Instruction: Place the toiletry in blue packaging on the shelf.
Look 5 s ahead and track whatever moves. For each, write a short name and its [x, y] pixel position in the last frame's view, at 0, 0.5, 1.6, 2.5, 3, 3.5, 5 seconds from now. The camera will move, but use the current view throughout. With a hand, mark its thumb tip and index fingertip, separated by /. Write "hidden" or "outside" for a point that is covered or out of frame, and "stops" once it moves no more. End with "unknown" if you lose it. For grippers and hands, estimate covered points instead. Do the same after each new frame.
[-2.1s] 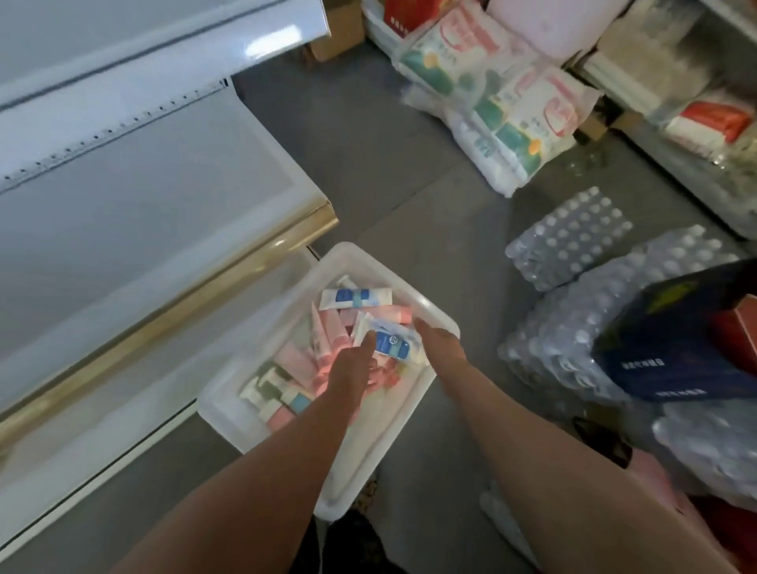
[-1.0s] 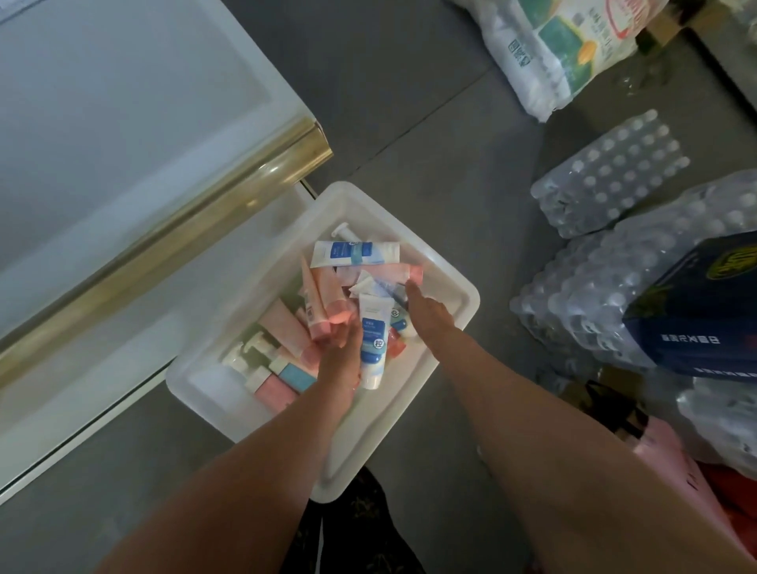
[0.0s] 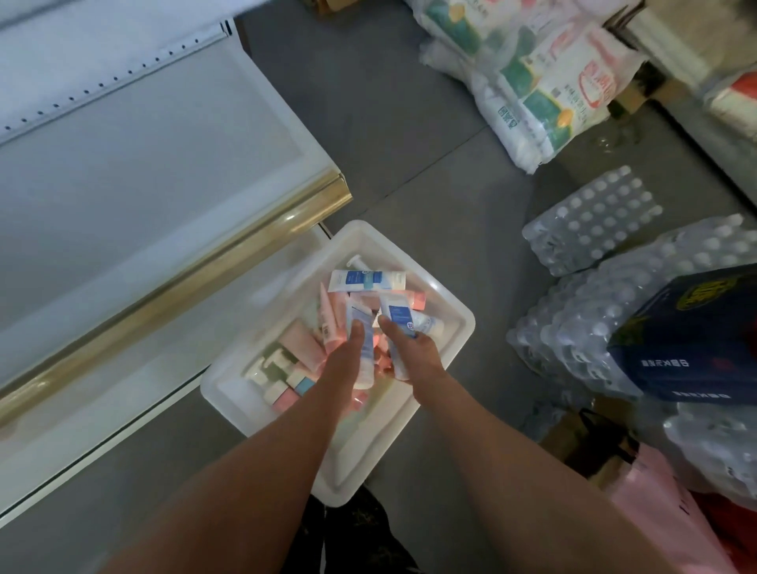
white and blue tube: [361, 341] [341, 336] hidden hidden hidden hidden hidden
white and blue tube: [399, 329] [416, 306] hidden hidden hidden hidden hidden
left hand: [360, 320]/[370, 349] [351, 296]/[373, 316] unknown
right hand: [377, 315]/[380, 335] [388, 311]/[402, 309] unknown

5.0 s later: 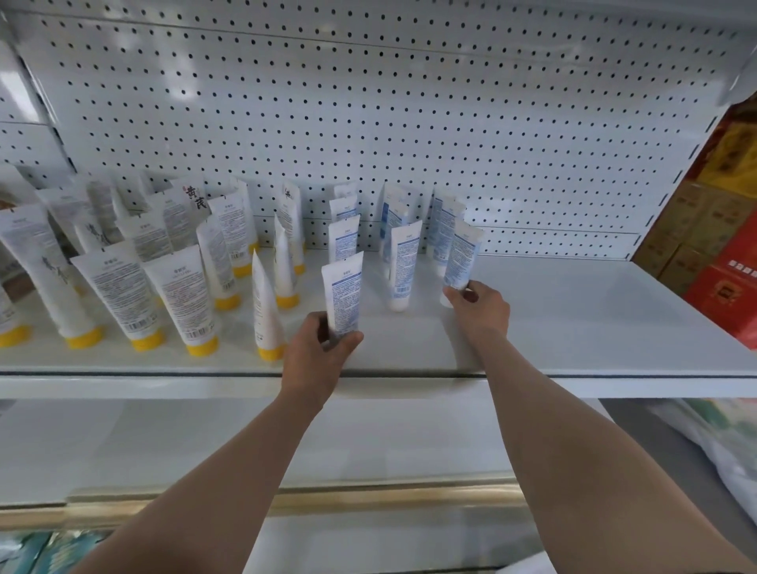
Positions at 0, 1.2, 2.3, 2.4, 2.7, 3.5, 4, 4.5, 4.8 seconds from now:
left hand: [357, 333]/[338, 322] [399, 382]/[340, 375] [729, 571]/outside outside outside [626, 571]/outside [660, 569]/outside [673, 562]/outside outside
right hand: [450, 288]/[456, 290] [504, 322]/[504, 318] outside outside outside outside outside outside outside

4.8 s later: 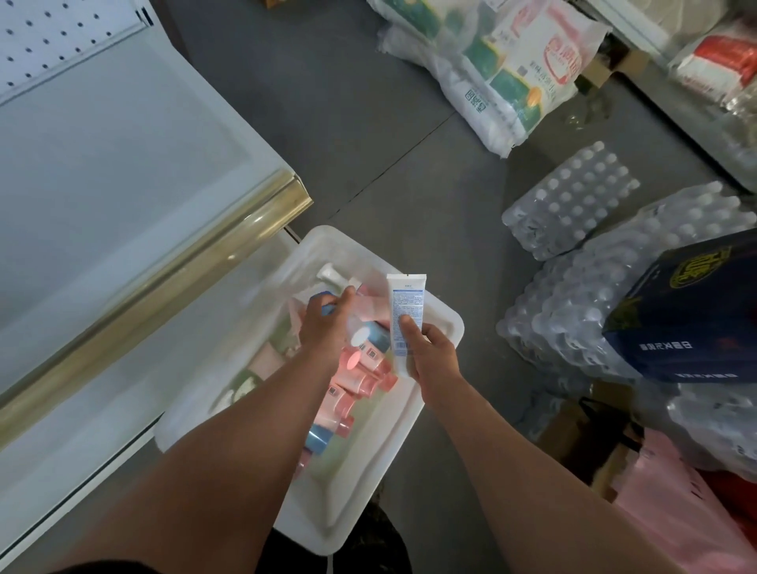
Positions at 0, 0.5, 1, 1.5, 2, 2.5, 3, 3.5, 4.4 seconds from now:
white and blue tube: [324, 302] [325, 312] [206, 303] hidden hidden hidden hidden hidden hidden
white and blue tube: [406, 320] [396, 309] [378, 226] hidden hidden hidden hidden hidden hidden
left hand: [350, 283]/[343, 298] [353, 324]/[344, 327] [241, 303]/[260, 308] unknown
right hand: [403, 318]/[401, 331] [389, 311]/[384, 321] [352, 218]/[356, 258] unknown

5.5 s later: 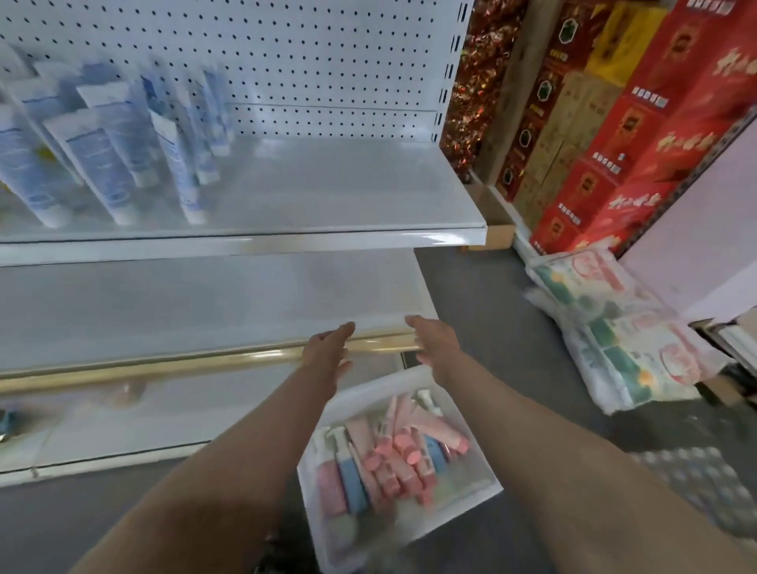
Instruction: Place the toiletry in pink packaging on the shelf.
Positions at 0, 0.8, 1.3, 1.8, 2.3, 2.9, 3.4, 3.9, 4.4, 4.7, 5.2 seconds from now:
pink tube: [387, 427] [387, 427] [389, 429] [391, 416] [400, 355] [396, 253] [359, 169] [312, 118] [294, 106] [278, 118] [265, 107]
pink tube: [403, 426] [403, 426] [403, 426] [411, 417] [435, 359] [440, 260] [432, 188] [375, 138] [364, 118] [342, 121] [310, 112]
left hand: [356, 326]/[346, 335] [377, 405]/[377, 421] [388, 415]/[388, 436] [399, 421]/[391, 428] [405, 368]/[402, 370] [409, 272]/[395, 269] [385, 192]/[366, 189] [326, 136]/[321, 135] [312, 136]/[298, 123] [294, 147]/[281, 136] [277, 137]/[261, 131]
right hand: [401, 317]/[407, 326] [402, 413]/[398, 431] [401, 418]/[401, 432] [405, 422]/[404, 427] [419, 377]/[427, 371] [427, 282]/[437, 279] [415, 197]/[423, 196] [373, 141]/[372, 140] [345, 140]/[355, 129] [325, 153]/[333, 142] [305, 145]/[314, 137]

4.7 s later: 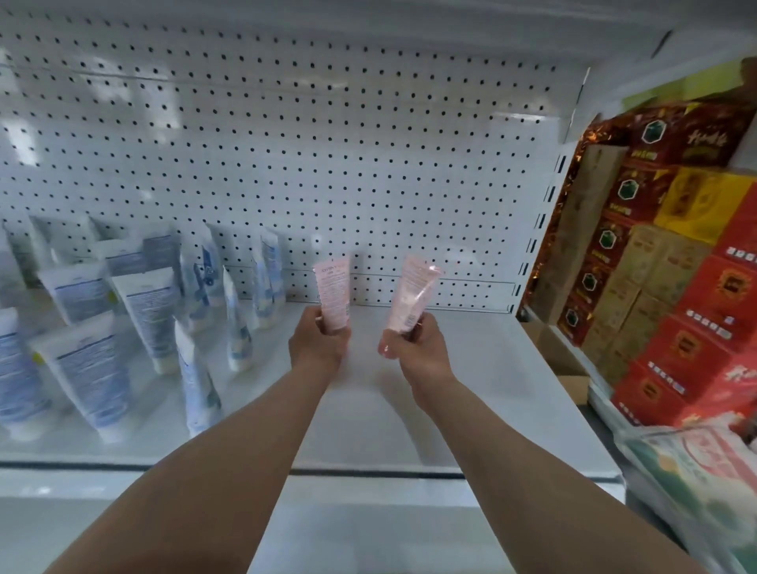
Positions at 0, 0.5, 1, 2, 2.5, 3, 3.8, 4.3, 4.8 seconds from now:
pink tube: [334, 296] [322, 277] [316, 266] [318, 266] [318, 266] [318, 266] [317, 277] stops
pink tube: [408, 304] [371, 285] [359, 267] [360, 267] [363, 267] [365, 267] [362, 281] stops
left hand: [348, 328]/[334, 315] [330, 309]/[314, 301] [323, 295]/[310, 286] [322, 294]/[310, 289] [322, 294]/[308, 286] [322, 294]/[310, 288] [333, 296]/[304, 289] [369, 356]/[349, 360] [472, 550]/[463, 544]
right hand: [384, 343]/[396, 327] [360, 321]/[371, 310] [343, 301]/[359, 293] [346, 298]/[363, 292] [347, 298]/[364, 295] [351, 297]/[368, 292] [368, 285]/[386, 289] [437, 345]/[444, 353] [539, 533]/[531, 533]

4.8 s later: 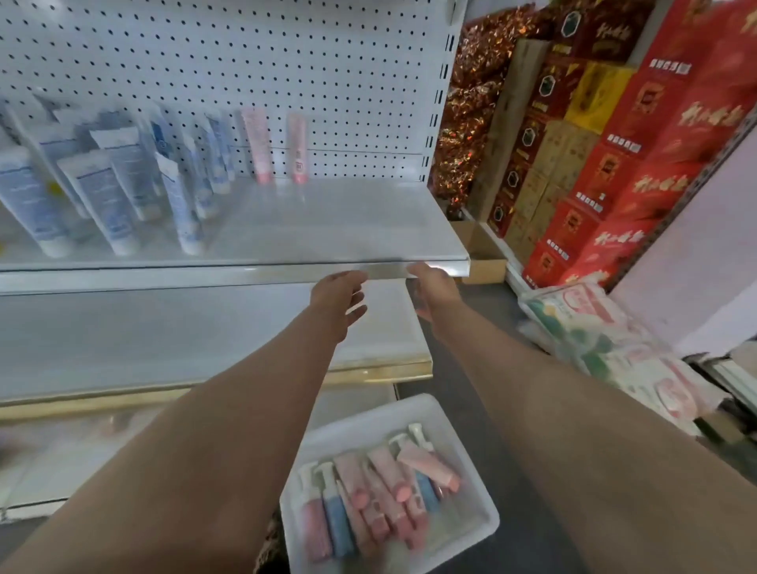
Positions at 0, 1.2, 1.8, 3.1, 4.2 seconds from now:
pink tube: [352, 478] [352, 478] [364, 463] [389, 391] [336, 236]
pink tube: [389, 472] [389, 472] [378, 473] [422, 394] [414, 248]
left hand: [369, 278]/[364, 277] [354, 466]/[348, 493] [363, 460]/[361, 480] [403, 392]/[402, 407] [356, 262]/[347, 257]
right hand: [405, 266]/[405, 276] [391, 458]/[388, 469] [369, 445]/[384, 483] [409, 396]/[412, 407] [397, 270]/[398, 267]

